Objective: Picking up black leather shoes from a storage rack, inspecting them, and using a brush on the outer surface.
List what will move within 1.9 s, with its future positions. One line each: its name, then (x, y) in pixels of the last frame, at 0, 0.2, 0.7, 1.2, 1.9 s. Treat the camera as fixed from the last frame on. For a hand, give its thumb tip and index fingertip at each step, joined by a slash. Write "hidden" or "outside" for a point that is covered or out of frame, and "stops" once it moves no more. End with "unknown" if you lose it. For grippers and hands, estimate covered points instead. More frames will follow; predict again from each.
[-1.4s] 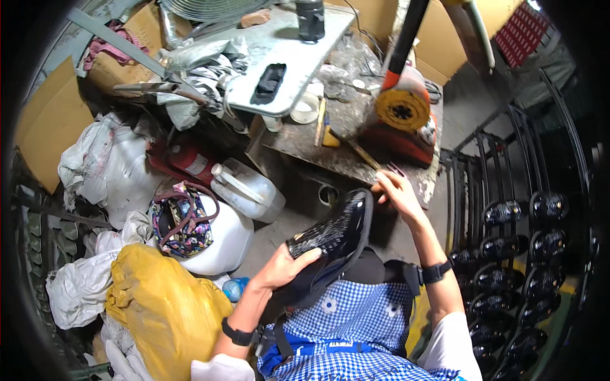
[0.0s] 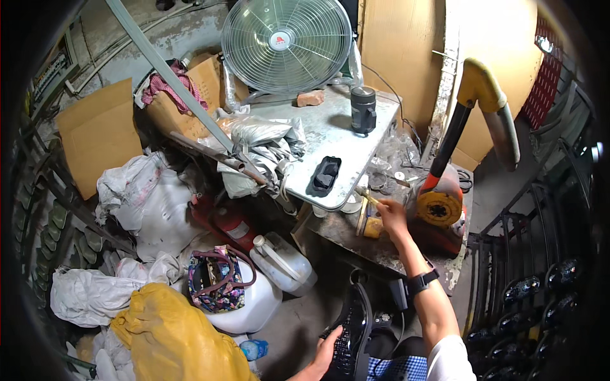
black leather shoe: (352, 333) (337, 334) (338, 327) (345, 340) (337, 334)
wooden-handled brush: (371, 199) (382, 216) (383, 300) (376, 327) (368, 318)
left hand: (339, 330)/(346, 329) (323, 324)/(332, 324) (319, 316)/(334, 313) (326, 329)/(339, 324) (318, 323)/(329, 319)
right hand: (378, 204)/(378, 202) (397, 233)/(397, 225) (410, 321)/(407, 308) (409, 339)/(406, 330) (398, 328)/(394, 320)

